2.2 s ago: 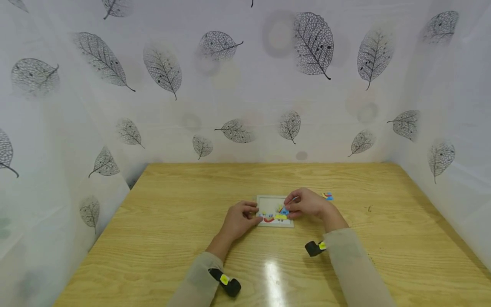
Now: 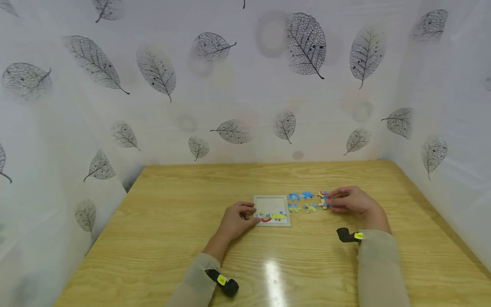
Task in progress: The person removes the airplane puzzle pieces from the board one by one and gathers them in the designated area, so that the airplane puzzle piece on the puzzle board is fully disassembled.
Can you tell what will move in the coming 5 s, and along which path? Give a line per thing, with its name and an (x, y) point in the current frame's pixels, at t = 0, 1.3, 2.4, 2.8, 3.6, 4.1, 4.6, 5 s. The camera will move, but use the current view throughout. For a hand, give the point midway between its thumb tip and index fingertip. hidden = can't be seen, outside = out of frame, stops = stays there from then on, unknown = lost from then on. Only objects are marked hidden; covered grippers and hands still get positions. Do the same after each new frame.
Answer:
white and red corner puzzle piece: (262, 218) (262, 218) (262, 218) (262, 218) (261, 217) (264, 216) (270, 212) (283, 210)
right hand: (327, 200) (317, 194) (283, 199) (269, 209) (261, 216) (268, 212) (275, 209) (287, 210)

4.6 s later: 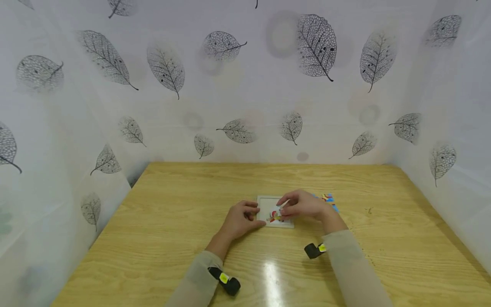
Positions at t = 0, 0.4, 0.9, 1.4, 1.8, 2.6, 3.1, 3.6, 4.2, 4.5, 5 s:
white and red corner puzzle piece: (274, 213) (287, 212) (298, 213) (300, 221) stops
white, red and yellow edge puzzle piece: (276, 220) (276, 220) (276, 220) (276, 220) (276, 220) (276, 220) (276, 220) (275, 218) (275, 218) (276, 218) (286, 216)
right hand: (279, 210) (291, 211) (303, 211) (305, 218) (305, 218) (292, 209) (281, 216) (279, 218) (279, 216) (281, 216) (291, 215)

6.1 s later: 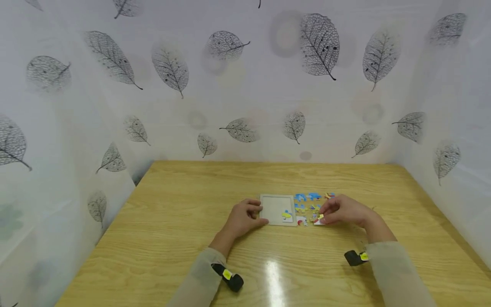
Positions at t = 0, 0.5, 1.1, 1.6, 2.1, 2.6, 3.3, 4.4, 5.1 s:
white and yellow corner puzzle piece: (288, 217) (288, 217) (288, 217) (288, 217) (288, 217) (287, 217) (289, 215) (306, 211) (325, 216)
right hand: (320, 218) (322, 220) (320, 218) (299, 213) (288, 214) (286, 216) (290, 211) (309, 210) (324, 214)

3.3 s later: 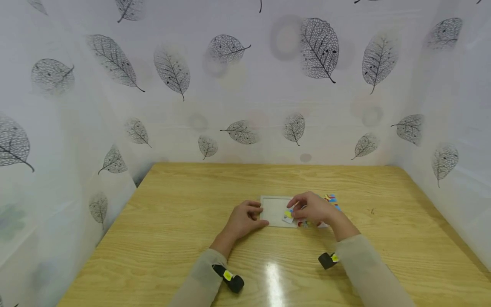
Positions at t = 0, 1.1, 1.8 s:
white and yellow corner puzzle piece: (289, 217) (307, 212) (325, 217)
right hand: (290, 212) (309, 211) (324, 215)

